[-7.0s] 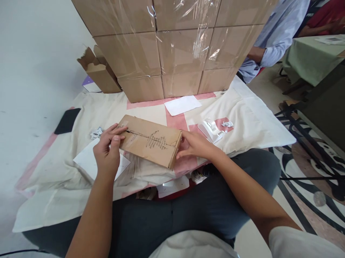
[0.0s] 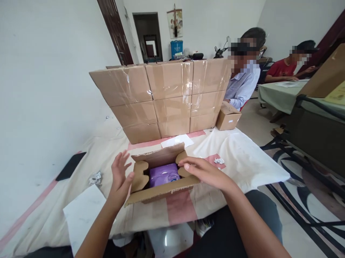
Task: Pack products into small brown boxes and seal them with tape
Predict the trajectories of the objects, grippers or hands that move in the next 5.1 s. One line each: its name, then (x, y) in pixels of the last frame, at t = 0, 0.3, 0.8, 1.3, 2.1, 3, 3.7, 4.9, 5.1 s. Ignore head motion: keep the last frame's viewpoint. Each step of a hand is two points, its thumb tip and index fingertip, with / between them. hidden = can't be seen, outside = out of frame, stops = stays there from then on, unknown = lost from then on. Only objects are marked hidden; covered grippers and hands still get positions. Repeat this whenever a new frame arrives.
left hand: (131, 171)/(121, 154) (133, 173)/(140, 162) (151, 193)/(155, 176) (149, 190)/(152, 177) stops
right hand: (185, 165)/(180, 167) (190, 175)/(187, 152) (185, 161)/(187, 153) (208, 162)/(214, 170) (203, 164)/(208, 167) (207, 167)/(214, 174) (210, 171)/(213, 176) (213, 169)/(211, 177) (214, 168)/(214, 177)

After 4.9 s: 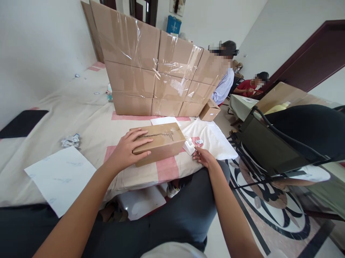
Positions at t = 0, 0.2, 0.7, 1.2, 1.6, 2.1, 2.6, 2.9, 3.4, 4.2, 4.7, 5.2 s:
strip of clear tape: hidden hidden hidden hidden hidden hidden hidden (189, 150) (157, 154) (138, 143) (147, 135) (147, 137)
left hand: (149, 150)/(152, 141) (149, 150)/(152, 141) (149, 150)/(152, 141) (150, 150)/(153, 141) (149, 150)/(153, 141) (149, 150)/(152, 140) (150, 150)/(153, 141) (152, 150)/(155, 142) (155, 153)/(157, 152) (117, 132)/(122, 138) (143, 141)/(140, 143) (142, 140)/(136, 130)
right hand: (195, 146)/(192, 151) (196, 145)/(195, 151) (195, 144)/(194, 151) (194, 144)/(193, 152) (192, 146)/(193, 153) (195, 150)/(195, 152) (193, 152)/(199, 156) (191, 151)/(194, 157) (160, 161)/(160, 160) (158, 149)/(160, 152) (149, 140)/(145, 130) (148, 140)/(146, 131)

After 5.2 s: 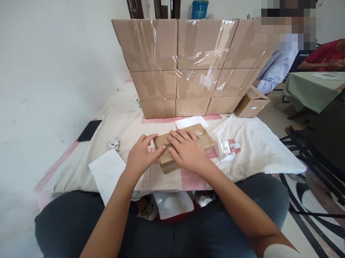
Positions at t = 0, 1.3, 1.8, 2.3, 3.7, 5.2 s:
small brown cardboard box with printed text: (183, 147) (174, 149) (179, 148) (179, 148) (179, 148) (176, 144)
small crumpled sheet of white stickers: (235, 145) (239, 148) (234, 129) (222, 137) (234, 144) (234, 148)
small white label sticker: hidden hidden hidden hidden (228, 150) (203, 154)
left hand: (163, 147)/(159, 137) (149, 145)/(146, 146) unknown
right hand: (169, 148)/(167, 137) (240, 148)/(236, 147) (233, 131)/(232, 139) (229, 143)/(227, 148) (237, 141)/(236, 140) (202, 155)/(199, 158)

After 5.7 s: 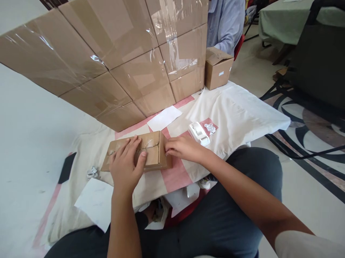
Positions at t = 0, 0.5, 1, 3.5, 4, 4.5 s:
right hand: (168, 153)/(168, 155) (166, 149)/(176, 141) (166, 152)/(176, 142) unknown

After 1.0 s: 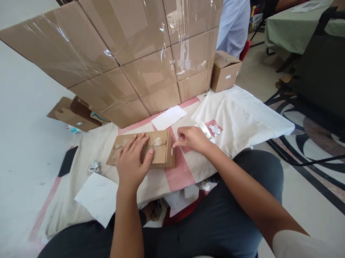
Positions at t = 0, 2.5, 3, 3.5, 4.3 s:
small brown cardboard box with printed text: (142, 150) (145, 150) (144, 150) (140, 151) (222, 77)
left hand: (150, 149)/(148, 138) (150, 150)/(149, 138) (150, 149)/(149, 137) (148, 152)/(143, 138) (132, 152)/(129, 147)

